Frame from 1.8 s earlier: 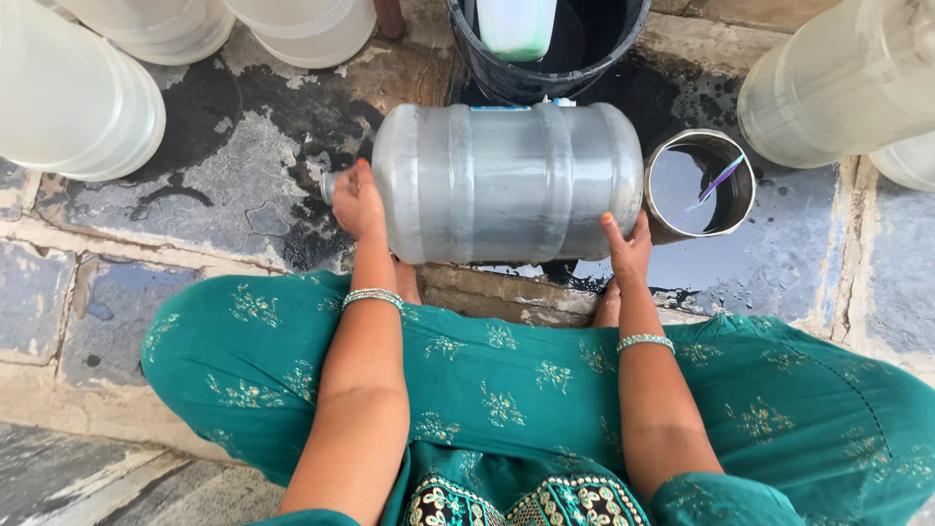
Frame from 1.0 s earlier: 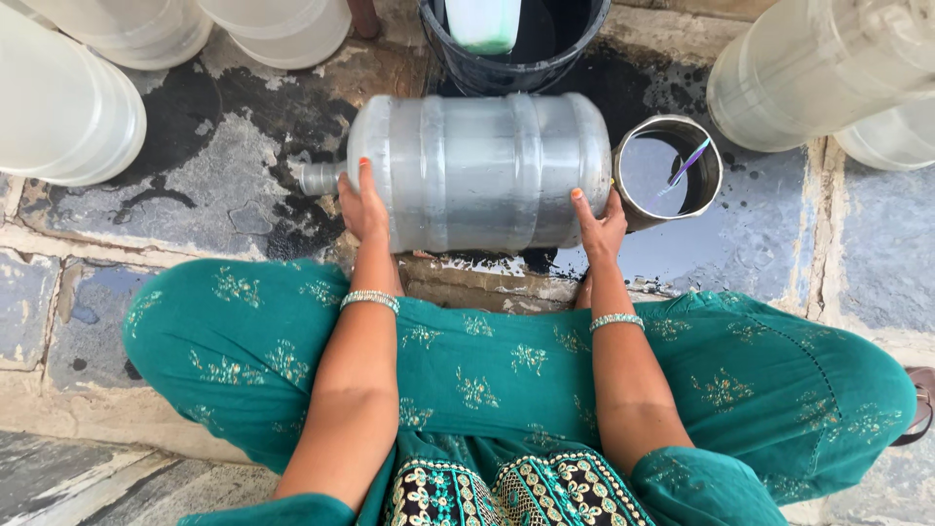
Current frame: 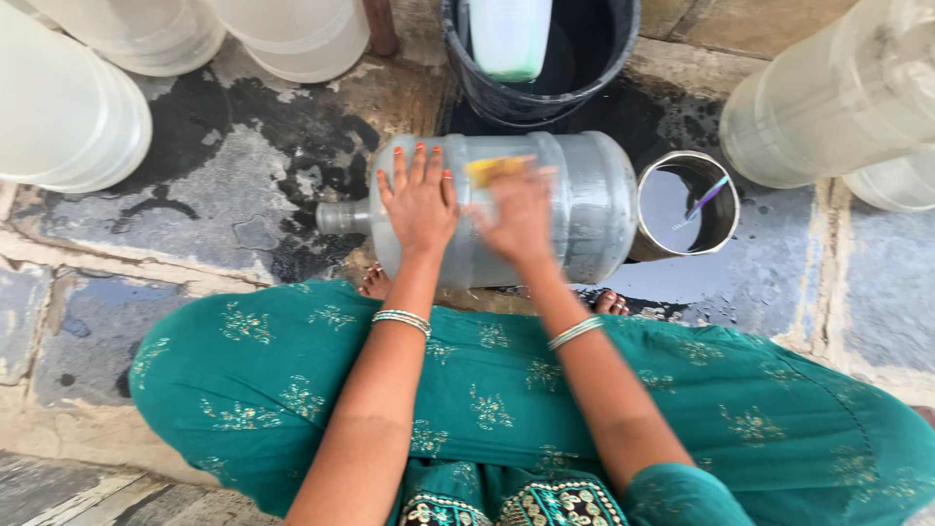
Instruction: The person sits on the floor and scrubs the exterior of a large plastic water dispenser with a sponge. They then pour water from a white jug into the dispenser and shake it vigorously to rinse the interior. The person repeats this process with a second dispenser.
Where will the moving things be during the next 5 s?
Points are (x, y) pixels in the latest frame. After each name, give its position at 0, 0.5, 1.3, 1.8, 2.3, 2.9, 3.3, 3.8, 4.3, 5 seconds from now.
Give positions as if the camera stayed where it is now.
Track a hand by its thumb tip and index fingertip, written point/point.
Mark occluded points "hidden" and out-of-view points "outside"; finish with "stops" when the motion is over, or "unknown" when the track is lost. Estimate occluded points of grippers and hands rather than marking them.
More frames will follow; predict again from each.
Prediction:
large clear water dispenser with blue label and tap: (497, 210) (501, 210) (504, 207) (501, 210) (492, 210) (502, 226) (485, 225) (493, 230) (453, 190) (405, 126)
yellow sponge: (498, 169) (477, 150) (461, 130) (489, 180) (598, 203) (690, 223) (705, 208) (663, 215) stops
left hand: (444, 176)/(433, 152) (450, 174)/(438, 146) (452, 178)/(440, 145) (442, 176)/(433, 143) (437, 178)/(430, 144) (399, 175)/(370, 153) (348, 205)/(309, 209) (324, 207)/(326, 223) (274, 74)/(249, 71) (413, 30)/outside
right hand: (469, 209)/(492, 177) (467, 180)/(465, 148) (472, 135)/(471, 134) (463, 223)/(474, 179) (627, 191)/(624, 207) (685, 202)/(677, 218) (695, 209)/(697, 204) (631, 179)/(634, 195) (589, 219)/(572, 256) (491, 40)/outside

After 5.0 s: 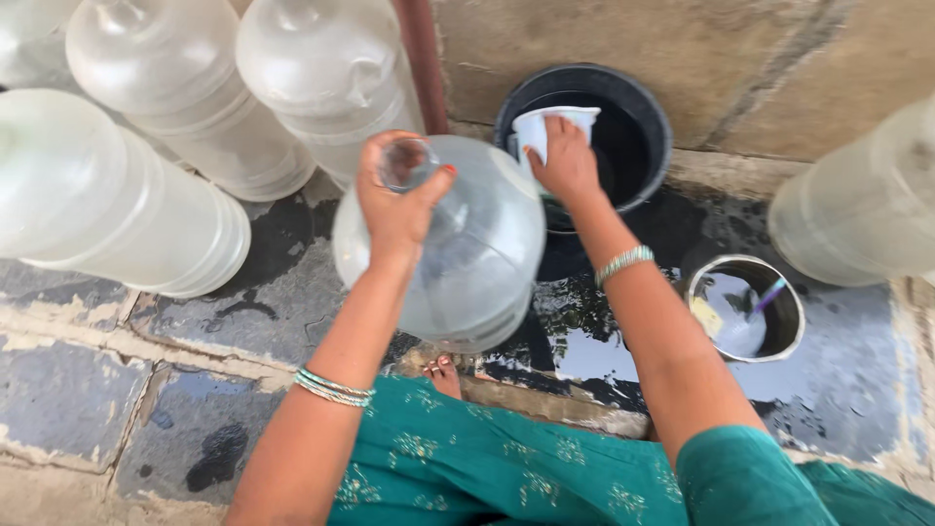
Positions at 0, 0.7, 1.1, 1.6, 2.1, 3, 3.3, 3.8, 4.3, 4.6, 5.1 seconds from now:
large clear water dispenser with blue label and tap: (443, 245) (437, 245) (456, 258) (458, 269) (457, 266) (460, 264) (462, 262) (457, 260) (467, 270) (519, 237) (635, 106)
white plastic jug: (549, 143) (568, 135) (576, 37) (447, 93) (421, 101) (417, 83) (489, 78) (534, 157) (549, 162) hidden hidden
left hand: (450, 170)/(416, 141) (476, 184)/(448, 150) (514, 196)/(487, 154) (512, 206)/(487, 149) (512, 205)/(491, 156) (516, 209)/(495, 167) (512, 218)/(496, 164) (511, 224)/(485, 161) (464, 190)/(425, 149) (298, 131)/(282, 102) (379, 136)/(395, 134)
right hand: (525, 150)/(546, 111) (579, 144)/(604, 126) (589, 102)/(599, 94) (513, 149)/(500, 136) (505, 145)/(495, 135) (511, 126)/(499, 111) (552, 119)/(540, 107) (585, 178)/(571, 161) (585, 314)/(554, 335) (697, 246)/(676, 239) outside

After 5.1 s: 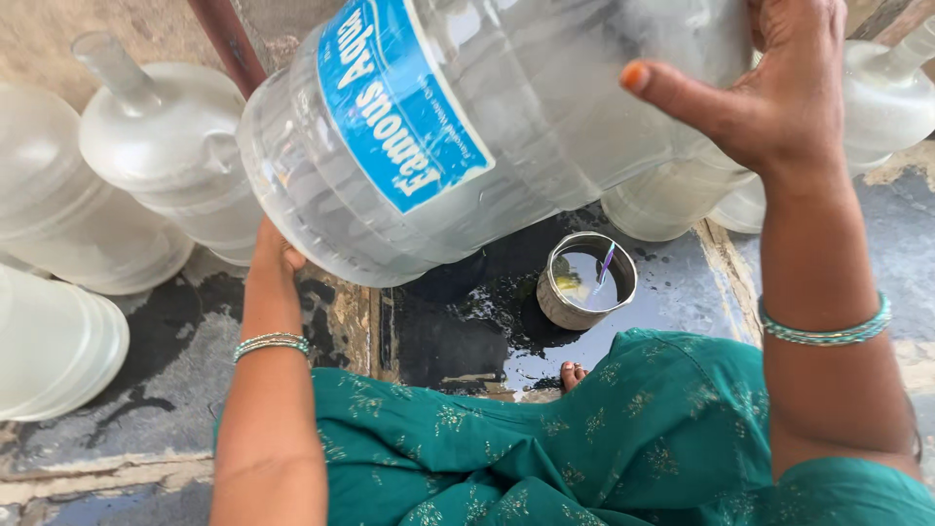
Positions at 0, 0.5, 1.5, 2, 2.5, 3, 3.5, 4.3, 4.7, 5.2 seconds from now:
large clear water dispenser with blue label and tap: (489, 110) (492, 217) (508, 148) (507, 134) (515, 128) (512, 191) (536, 143) (525, 170) (512, 178) (514, 167)
left hand: (295, 184)/(309, 181) (291, 162)/(283, 192) (293, 164)/(289, 168) (280, 171)/(293, 177) (257, 130)/(250, 131) (298, 172)/(301, 185) (267, 126)/(292, 162) (264, 128)/(276, 136) (280, 160)/(287, 167) (272, 151)/(289, 174)
right hand: (647, 84)/outside (632, 162)/(641, 177) (675, 105)/(676, 95) (680, 97)/(684, 61) (783, 79)/(705, 83) (649, 138)/(659, 162) (723, 108)/(710, 88) (685, 125)/(679, 129) (689, 123)/(683, 115) (687, 118)/(710, 109)

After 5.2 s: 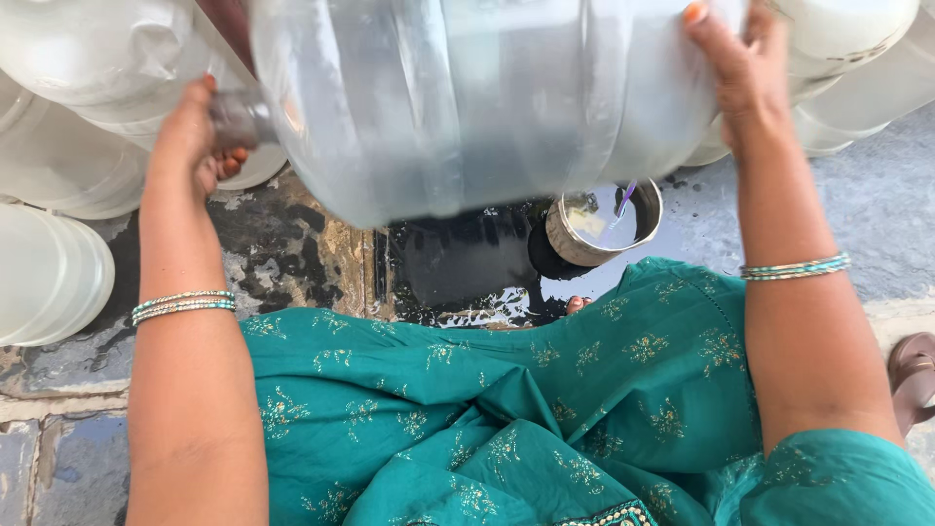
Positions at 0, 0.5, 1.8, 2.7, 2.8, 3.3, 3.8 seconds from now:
large clear water dispenser with blue label and tap: (489, 95) (482, 51) (484, 72) (500, 44) (495, 51) (494, 45) (483, 110)
left hand: (205, 81)/(235, 108) (146, 47)/(185, 50) (210, 92)/(242, 118) (166, 64)/(214, 78) (192, 79)/(232, 100) (140, 54)/(180, 52) (216, 102)/(234, 126)
right hand: (704, 26)/(738, 12) outside (692, 23)/(680, 20) outside (720, 9)/outside (828, 2)/outside (684, 44)/(661, 58)

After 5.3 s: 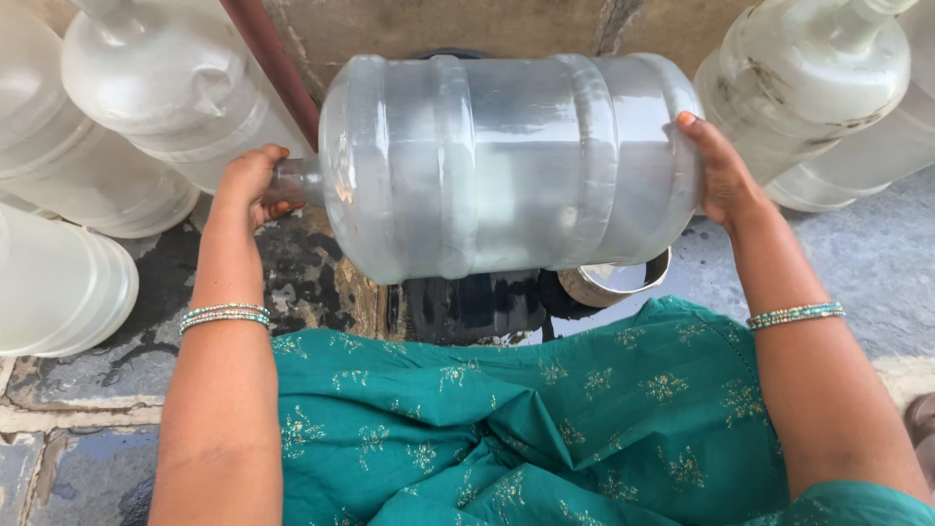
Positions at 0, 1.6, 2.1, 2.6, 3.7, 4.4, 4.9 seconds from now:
large clear water dispenser with blue label and tap: (507, 165) (510, 154) (518, 123) (529, 98) (521, 152) (536, 140) (531, 140)
left hand: (280, 144)/(285, 153) (260, 115)/(265, 133) (243, 87)/(263, 112) (229, 85)/(240, 90) (276, 128)/(284, 155) (264, 104)/(274, 105) (231, 86)/(240, 82)
right hand: (697, 117)/(671, 123) (683, 112)/(676, 126) (713, 108)/(726, 83) (769, 105)/(762, 56) (702, 115)/(716, 103) (752, 114)/(782, 66) (789, 120)/(797, 60)

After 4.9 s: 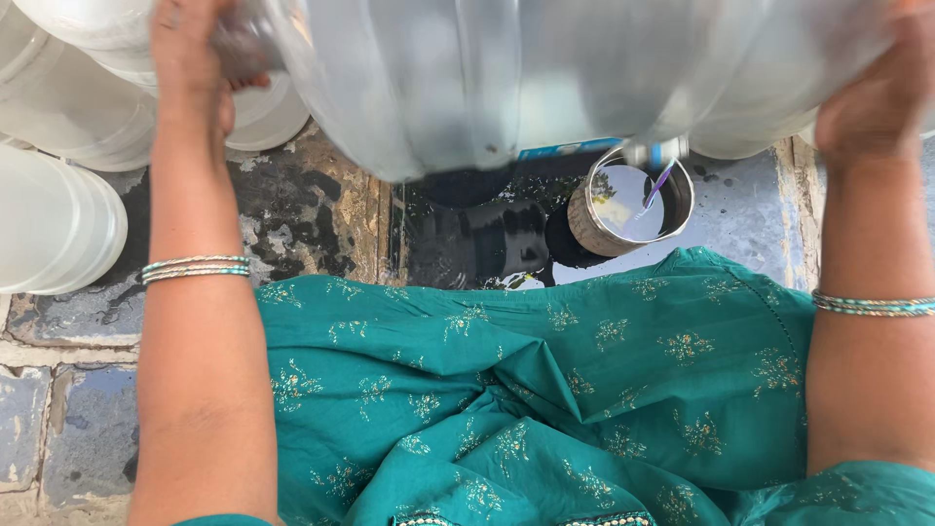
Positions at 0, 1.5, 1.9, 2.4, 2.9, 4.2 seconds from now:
large clear water dispenser with blue label and tap: (562, 70) (573, 27) (539, 86) (563, 24) (525, 90) (531, 107)
left hand: (216, 1)/outside outside (258, 57)/(278, 86) (223, 40)/(266, 56) (262, 74)/(279, 92) (274, 71)/(283, 93)
right hand: (876, 44)/outside outside (732, 41)/(730, 44) (911, 7)/outside (722, 56)/(738, 24) (758, 43)/(717, 59)

